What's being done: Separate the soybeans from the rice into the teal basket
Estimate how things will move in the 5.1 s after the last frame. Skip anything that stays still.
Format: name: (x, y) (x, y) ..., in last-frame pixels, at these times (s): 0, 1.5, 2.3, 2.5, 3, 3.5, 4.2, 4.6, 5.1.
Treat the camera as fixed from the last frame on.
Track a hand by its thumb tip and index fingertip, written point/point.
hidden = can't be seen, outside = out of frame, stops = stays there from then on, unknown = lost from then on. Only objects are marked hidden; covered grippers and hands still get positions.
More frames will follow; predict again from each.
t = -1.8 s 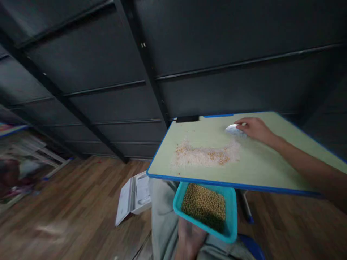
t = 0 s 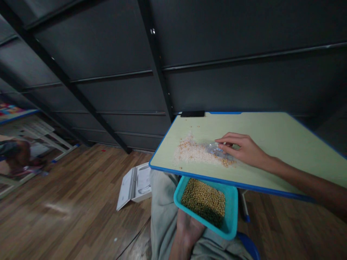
clear plastic protractor: (217, 149) (214, 164) (216, 159) (215, 163) (215, 168) (214, 171) (214, 164) (218, 150) (218, 155)
loose yellow soybeans: (224, 161) (222, 174) (221, 169) (222, 171) (221, 176) (221, 180) hidden hidden hidden
right hand: (221, 146)/(214, 144) (218, 162)/(208, 158) (219, 156)/(210, 153) (218, 159)/(209, 156) (217, 164)/(208, 161) (216, 167)/(208, 164) (217, 161)/(208, 158) (222, 147)/(214, 144) (221, 151)/(214, 149)

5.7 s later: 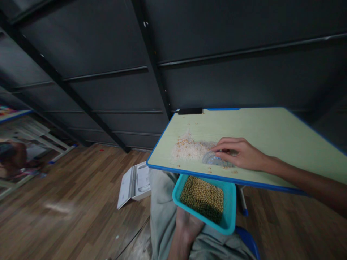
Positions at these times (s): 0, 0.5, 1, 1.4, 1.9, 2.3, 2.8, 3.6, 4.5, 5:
clear plastic protractor: (216, 159) (216, 167) (215, 152) (215, 155) (215, 160) (214, 165) (214, 169) (218, 148) (216, 159) (216, 166)
right hand: (217, 155)/(210, 153) (217, 162)/(210, 161) (218, 149)/(211, 147) (217, 151)/(210, 149) (216, 156)/(209, 154) (216, 162)/(208, 159) (216, 165)/(208, 163) (220, 145)/(213, 144) (217, 155)/(210, 153) (216, 163)/(209, 161)

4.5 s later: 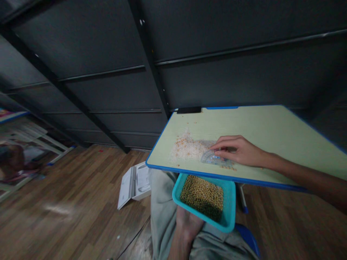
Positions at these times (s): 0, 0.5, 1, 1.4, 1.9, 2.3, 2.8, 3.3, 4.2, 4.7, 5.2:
teal plastic basket: (204, 201) (204, 201) (204, 201) (204, 201) (215, 199) (230, 204) (234, 206) (235, 208) stops
clear plastic protractor: (215, 157) (215, 165) (218, 152) (226, 145) (266, 152) (263, 158) (257, 162) (248, 166) (238, 157) (234, 162) (230, 168)
left hand: (195, 192)/(199, 184) (196, 195)/(197, 184) (196, 195)/(198, 184) (195, 192)/(199, 182) (200, 196)/(202, 186) (212, 196)/(217, 189) (216, 195)/(222, 188) (216, 194)/(223, 185) (217, 193)/(226, 186) (216, 193)/(224, 183) (217, 192)/(225, 182)
right hand: (216, 154)/(210, 152) (215, 161)/(209, 160) (220, 149)/(212, 146) (228, 142)/(220, 140) (272, 150)/(264, 144) (269, 156)/(259, 149) (263, 158)/(253, 152) (255, 164)/(244, 157) (243, 155)/(234, 150) (238, 159)/(229, 155) (234, 164)/(225, 160)

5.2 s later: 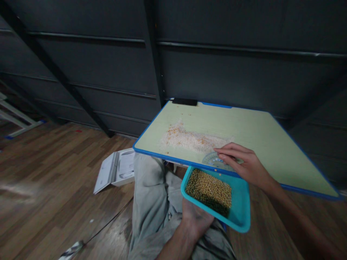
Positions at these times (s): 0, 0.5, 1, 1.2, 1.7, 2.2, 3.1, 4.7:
teal plastic basket: (215, 197) (213, 195) (201, 190) (196, 189) stops
clear plastic protractor: (216, 160) (216, 143) (205, 129) (203, 132) (200, 136) (197, 144) (197, 141) (192, 157)
left hand: (200, 182)/(209, 174) (198, 181)/(206, 174) (185, 179)/(195, 170) (183, 179)/(190, 170) (182, 178)/(190, 169) stops
right hand: (221, 157)/(213, 152) (220, 140)/(213, 138) (205, 124)/(202, 124) (205, 128)/(201, 127) (202, 132)/(198, 131) (199, 141)/(193, 139) (200, 139)/(194, 137) (194, 155)/(187, 151)

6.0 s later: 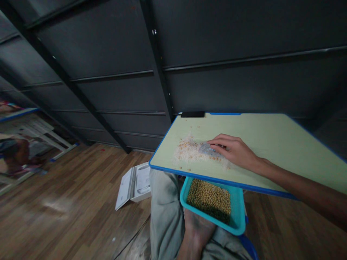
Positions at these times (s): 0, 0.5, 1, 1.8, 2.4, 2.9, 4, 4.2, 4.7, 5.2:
clear plastic protractor: (210, 149) (209, 154) (208, 157) (207, 163) (205, 170) (210, 152) (209, 155) (208, 157) stops
right hand: (213, 147)/(206, 145) (211, 152)/(204, 150) (211, 153)/(203, 151) (209, 159)/(201, 157) (209, 166)/(201, 163) (212, 152)/(204, 149) (211, 153)/(204, 151) (211, 154)/(204, 152) stops

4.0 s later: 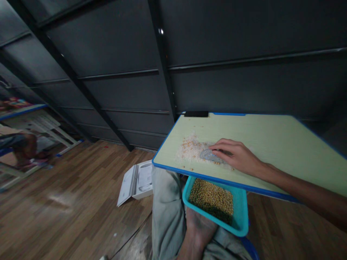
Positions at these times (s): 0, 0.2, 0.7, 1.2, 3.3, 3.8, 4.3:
teal plastic basket: (216, 204) (216, 204) (216, 205) (216, 204) (204, 199) (202, 198) (200, 198)
clear plastic protractor: (212, 155) (211, 157) (211, 158) (211, 159) (192, 163) (187, 166) (188, 162)
left hand: (202, 191)/(210, 182) (201, 191)/(210, 182) (203, 191)/(210, 182) (203, 190)/(210, 183) (186, 186)/(195, 176) unknown
right hand: (214, 153)/(207, 150) (214, 154)/(207, 152) (214, 155)/(206, 153) (213, 156)/(205, 154) (197, 160)/(191, 157) (192, 162)/(185, 160) (192, 160)/(186, 158)

